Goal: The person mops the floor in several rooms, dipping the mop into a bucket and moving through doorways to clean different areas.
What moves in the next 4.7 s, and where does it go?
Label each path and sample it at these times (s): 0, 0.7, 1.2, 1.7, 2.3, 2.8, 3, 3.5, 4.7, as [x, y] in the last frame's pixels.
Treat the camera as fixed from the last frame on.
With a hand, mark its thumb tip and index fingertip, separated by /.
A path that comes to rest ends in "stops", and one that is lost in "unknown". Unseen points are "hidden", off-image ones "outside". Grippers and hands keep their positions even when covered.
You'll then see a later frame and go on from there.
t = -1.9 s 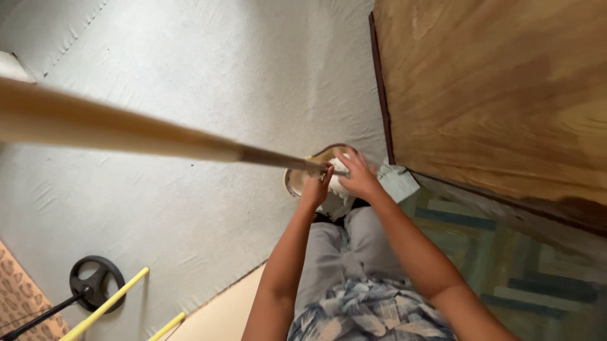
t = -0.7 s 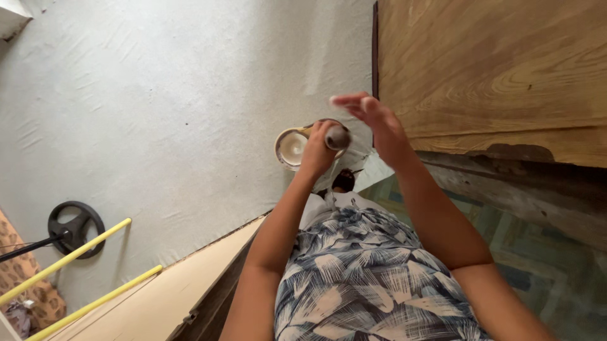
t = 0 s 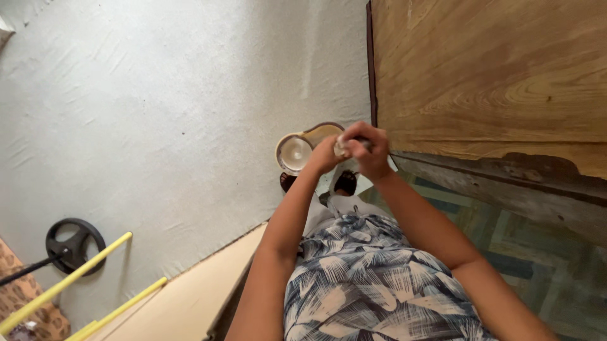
spin mop with beige handle and white head: [345, 149] [332, 138] [334, 163] [343, 151] [331, 138] [320, 150] [327, 156] [289, 157] [314, 142]
left hand: [350, 156]/[344, 137] [308, 168]/[305, 153] [347, 158]/[347, 147] [345, 150]/[343, 140] [319, 193]/[307, 173] [331, 154]/[324, 143] [335, 163]/[326, 152] [291, 176]/[274, 165] [324, 150]/[309, 134]
right hand: [350, 143]/[345, 145] [333, 134]/[328, 131] [328, 168]/[329, 165] [346, 145]/[343, 152] [329, 136]/[326, 134] [350, 157]/[341, 133] [325, 157]/[329, 140] [290, 168]/[291, 157] [312, 138]/[283, 145]

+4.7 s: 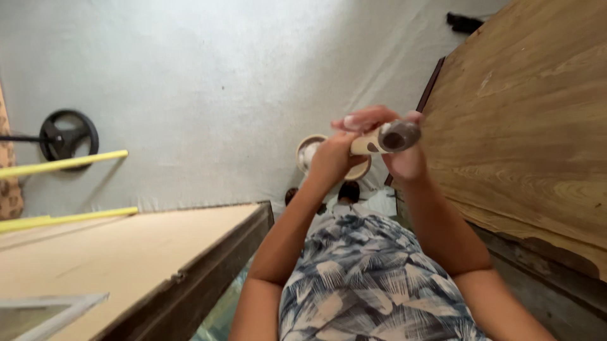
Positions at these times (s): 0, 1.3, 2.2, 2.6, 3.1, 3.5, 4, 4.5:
spin mop with beige handle and white head: [358, 147] [309, 165] [309, 162] [310, 162] [317, 161] [314, 156] [317, 170] [314, 157]
left hand: [364, 159]/[358, 138] [315, 167]/[309, 147] [316, 168]/[312, 150] [325, 179]/[309, 153] [324, 161]/[319, 149] [326, 166]/[311, 145] [327, 167]/[325, 156] [325, 155]/[318, 146]
right hand: [395, 136]/[360, 131] [285, 161]/[290, 157] [296, 157]/[300, 151] [294, 153]/[298, 149] [302, 157]/[305, 153] [301, 160]/[299, 155] [301, 167]/[302, 165] [298, 158]/[304, 154]

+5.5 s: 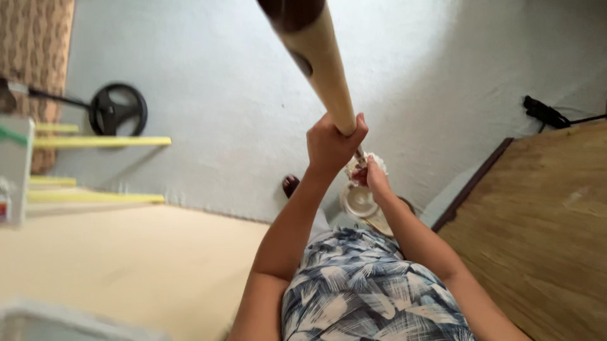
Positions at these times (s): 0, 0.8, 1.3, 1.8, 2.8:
spin mop with beige handle and white head: [353, 137] [252, 50] outside outside outside
left hand: [363, 117]/[351, 128] [256, 37]/[247, 29] outside outside outside
right hand: [369, 153]/[353, 167] [246, 48]/[237, 58] outside outside outside

